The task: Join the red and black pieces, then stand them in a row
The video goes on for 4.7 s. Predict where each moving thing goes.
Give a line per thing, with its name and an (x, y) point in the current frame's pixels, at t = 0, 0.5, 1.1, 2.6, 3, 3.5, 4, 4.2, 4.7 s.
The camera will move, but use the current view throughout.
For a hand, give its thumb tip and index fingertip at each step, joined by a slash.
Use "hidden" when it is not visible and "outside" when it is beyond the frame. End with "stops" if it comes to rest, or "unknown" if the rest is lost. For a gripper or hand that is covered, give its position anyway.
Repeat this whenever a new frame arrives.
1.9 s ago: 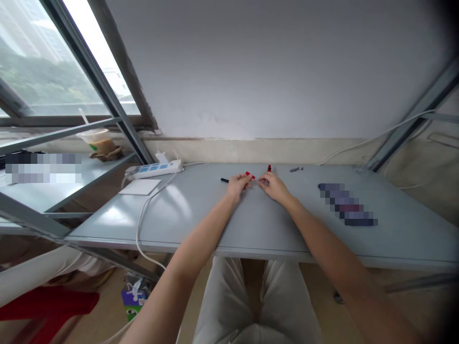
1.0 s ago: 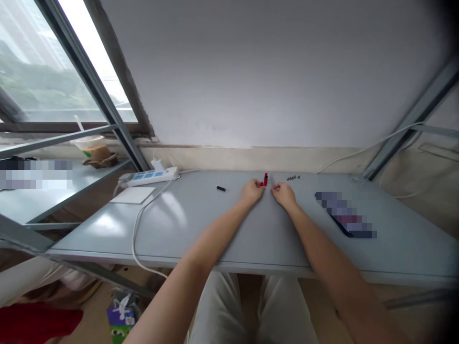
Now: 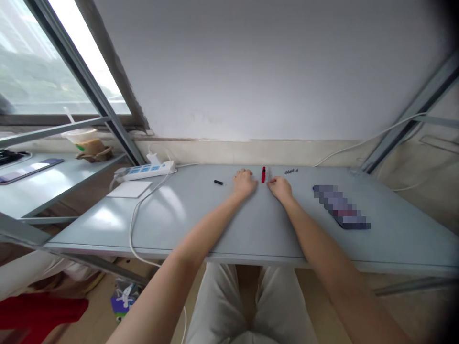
small black cap: (218, 182) (222, 181) (228, 181) (244, 176) (247, 180) (254, 183) (263, 180) (262, 181) (260, 183)
left hand: (256, 181)/(252, 176) (223, 187)/(228, 179) (227, 184)/(231, 184) (242, 176)/(243, 179) (246, 179)/(245, 182) (255, 185)/(253, 186) (264, 185)/(263, 185) (264, 186)/(262, 186) (262, 183)/(263, 183)
right hand: (268, 183)/(269, 183) (270, 186)/(272, 186) (261, 182)/(262, 186) (252, 182)/(255, 180) (252, 187)/(251, 185) (270, 186)/(272, 186) stops

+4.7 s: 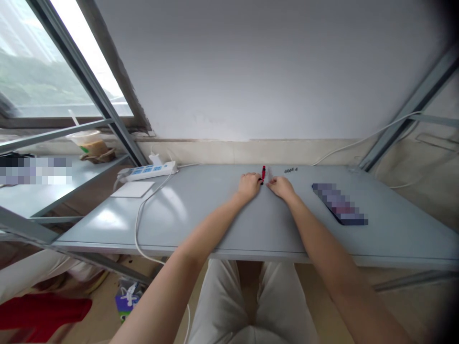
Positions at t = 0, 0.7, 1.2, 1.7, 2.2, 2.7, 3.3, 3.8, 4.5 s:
small black cap: (260, 182) (253, 183) (253, 182) (255, 184) (246, 177) (232, 176) stops
left hand: (262, 181)/(263, 182) (251, 182)/(250, 181) (250, 181)/(250, 181) (253, 185)/(252, 184) (251, 182)/(249, 186) (234, 182)/(231, 182) (234, 179)/(230, 178) (257, 185)/(255, 181) (258, 182)/(256, 183)
right hand: (267, 185)/(269, 186) (270, 187)/(268, 188) (268, 188)/(264, 187) (260, 187)/(257, 184) (252, 186)/(251, 180) (262, 184)/(259, 184) (270, 184)/(274, 184) (268, 182)/(271, 181) (267, 181)/(270, 181)

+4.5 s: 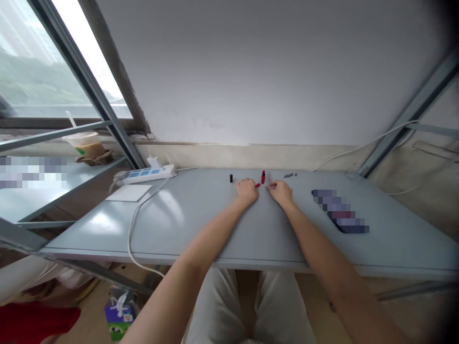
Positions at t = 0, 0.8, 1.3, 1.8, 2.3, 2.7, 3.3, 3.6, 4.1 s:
small red cap: (257, 185) (251, 188) (254, 189) (254, 188) (258, 183) (243, 178) (238, 178) stops
left hand: (258, 187)/(256, 188) (250, 191)/(248, 190) (253, 192)/(251, 190) (251, 191)/(251, 190) (240, 190)/(236, 189) (233, 187)/(226, 179) (234, 184)/(232, 184) (233, 187)/(230, 185) (256, 200)/(257, 190)
right hand: (267, 187)/(270, 186) (269, 187)/(269, 186) (269, 188)/(267, 187) (262, 188)/(260, 185) (259, 190)/(259, 188) (244, 185)/(244, 186) (238, 184)/(240, 184) (240, 185)/(241, 182) (272, 187)/(270, 186)

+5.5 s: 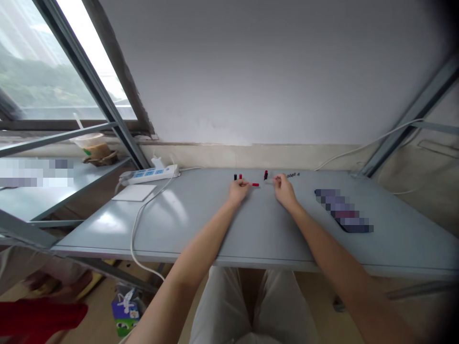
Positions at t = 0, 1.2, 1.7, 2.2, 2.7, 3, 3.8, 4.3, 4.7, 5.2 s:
small red cap: (255, 184) (259, 185) (257, 180) (246, 178) stops
small black cap: (265, 177) (265, 177) (265, 177) (265, 177) (265, 177) (265, 177) hidden hidden (264, 188) (255, 187)
left hand: (252, 184)/(251, 187) (256, 183)/(256, 185) (245, 174)/(248, 176) (226, 173)/(230, 173) (227, 174)/(231, 173) (235, 174)/(238, 176) (265, 188)/(265, 172) (263, 180)/(265, 178) (259, 187)/(260, 187) (250, 188)/(250, 188)
right hand: (274, 181)/(272, 181) (262, 189)/(261, 187) (258, 186)/(259, 184) (247, 184)/(246, 184) (246, 184)/(246, 184) (256, 189)/(256, 191) (274, 192)/(272, 185) (270, 190)/(269, 184) (268, 188)/(268, 182) (271, 182)/(268, 179)

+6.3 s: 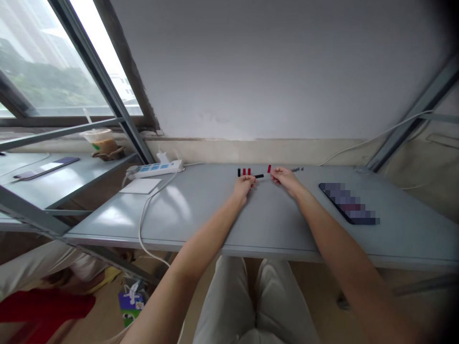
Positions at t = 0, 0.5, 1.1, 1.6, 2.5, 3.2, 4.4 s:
small red cap: (269, 168) (269, 168) (269, 168) (269, 168) (269, 168) (269, 168) (267, 180)
left hand: (255, 179)/(256, 180) (254, 178)/(255, 171) (254, 181)/(258, 172) (255, 182)/(259, 172) (242, 179)/(244, 175) (244, 180)/(247, 176) (264, 185)/(268, 177)
right hand: (270, 172)/(271, 174) (264, 177)/(264, 175) (265, 179)/(262, 173) (262, 183)/(261, 179) (259, 180)/(260, 180) (259, 179)/(261, 178) (266, 184)/(267, 186)

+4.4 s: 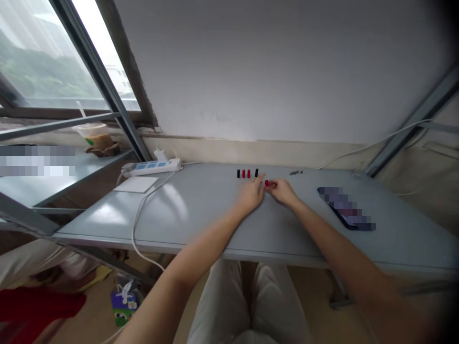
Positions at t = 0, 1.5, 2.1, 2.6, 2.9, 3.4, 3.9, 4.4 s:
left hand: (264, 188)/(268, 180) (266, 185)/(264, 184) (255, 175)/(255, 176) (260, 186)/(261, 189) (263, 190)/(263, 192) (257, 190)/(257, 192) (254, 191)/(252, 193) (255, 187)/(254, 189)

